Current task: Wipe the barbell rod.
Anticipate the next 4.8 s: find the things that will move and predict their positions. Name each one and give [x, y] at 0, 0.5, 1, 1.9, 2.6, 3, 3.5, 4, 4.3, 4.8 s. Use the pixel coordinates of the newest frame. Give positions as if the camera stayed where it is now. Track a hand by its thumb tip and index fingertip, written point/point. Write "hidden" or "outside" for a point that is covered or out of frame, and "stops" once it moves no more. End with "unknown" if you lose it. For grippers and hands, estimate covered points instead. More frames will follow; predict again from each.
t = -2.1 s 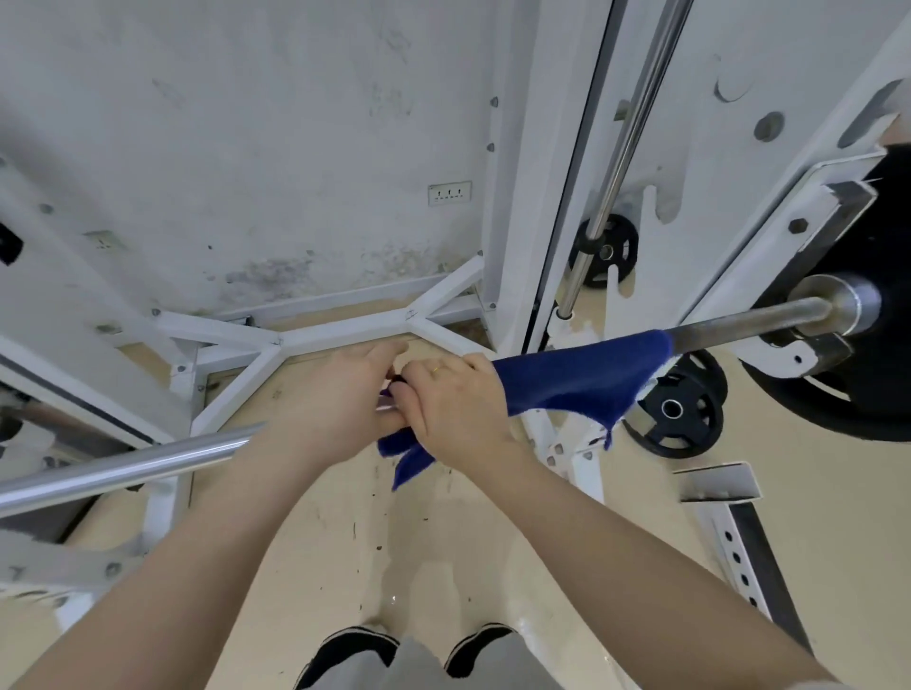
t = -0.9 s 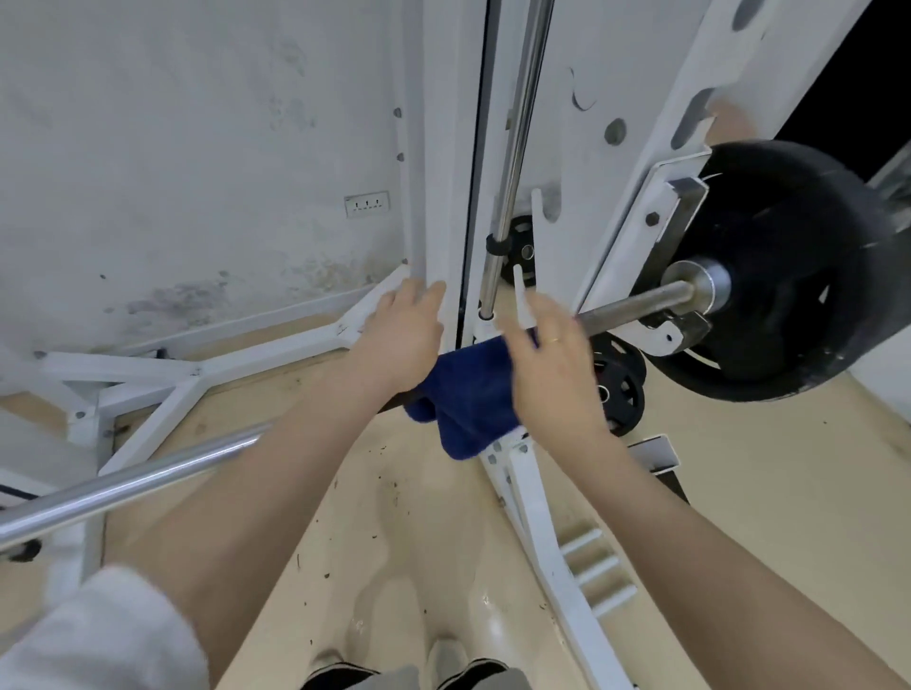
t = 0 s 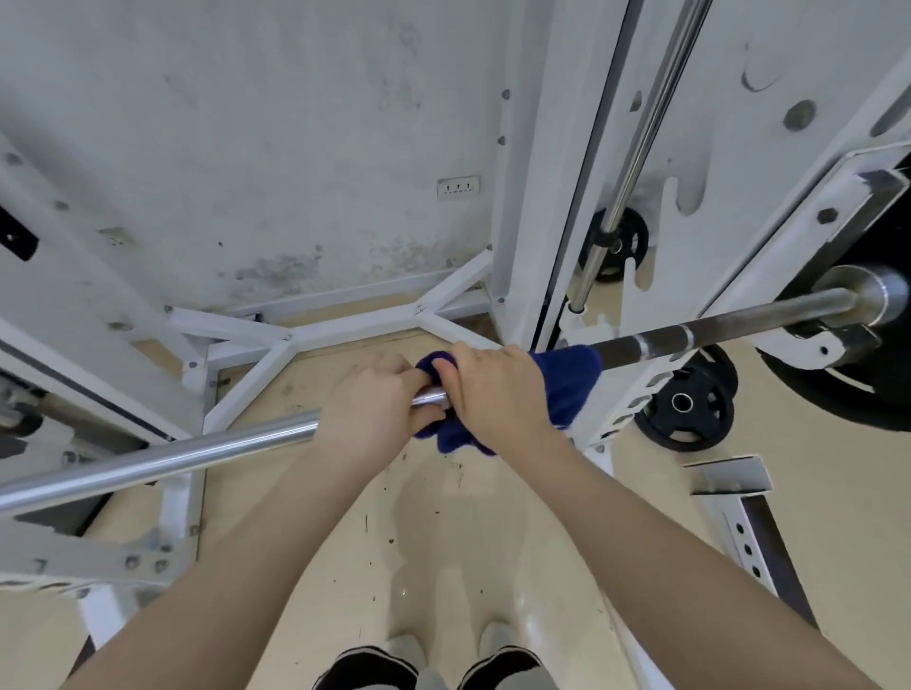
blue towel: [548, 387] [498, 382] [550, 382] [617, 379] [659, 361] [545, 419] [447, 404] [495, 403] [529, 393] [597, 380]
left hand: [442, 398]/[426, 382] [444, 392]/[431, 383] [440, 390]/[432, 380] [519, 380]/[501, 364] [484, 390]/[492, 342] [476, 423]/[473, 347] [456, 383]/[470, 371] [448, 389]/[463, 374] [503, 388]/[516, 349] [570, 362]/[570, 336]
right hand: [454, 402]/[457, 382] [518, 336]/[529, 360] [577, 312]/[584, 337] [617, 312]/[635, 322] [571, 323]/[576, 312] [596, 341]/[583, 378] [487, 396]/[474, 387] [523, 380]/[523, 381] [548, 377]/[537, 371] [642, 348]/[641, 357]

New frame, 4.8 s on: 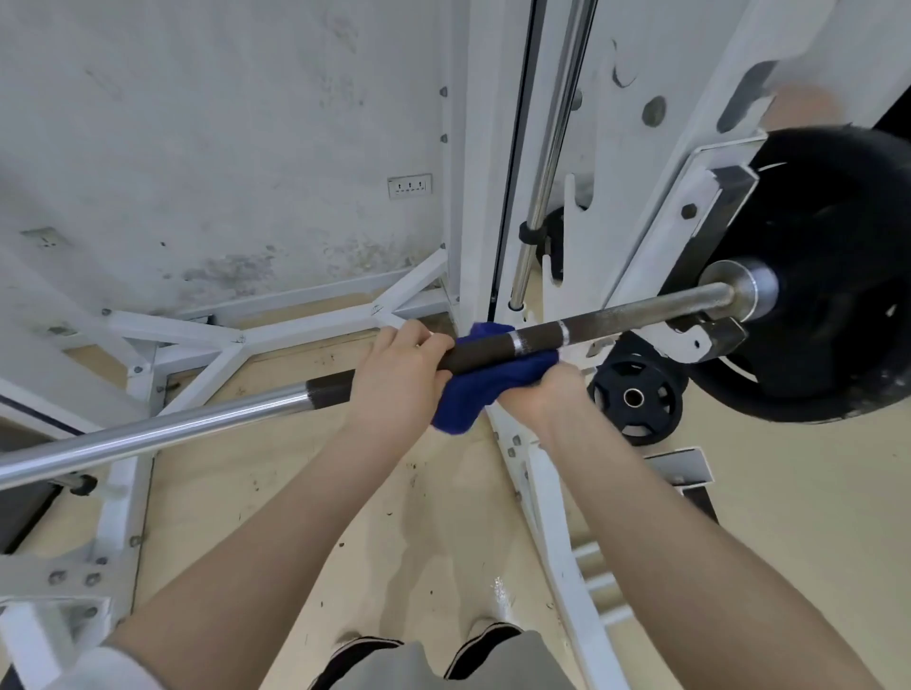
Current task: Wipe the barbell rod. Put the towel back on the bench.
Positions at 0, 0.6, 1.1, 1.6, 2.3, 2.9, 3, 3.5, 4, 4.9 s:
blue towel: [487, 377] [486, 387] [449, 397] [347, 483] [307, 585] outside outside outside hidden outside
left hand: [444, 360]/[449, 334] [438, 359]/[450, 320] [329, 389]/[342, 370] [281, 441]/[330, 419] [299, 543]/[306, 543] outside outside outside unknown
right hand: [530, 344]/[529, 353] [553, 352]/[545, 349] [461, 369]/[457, 376] [352, 493]/[335, 459] [323, 566]/[314, 478] outside/[286, 675] outside outside unknown

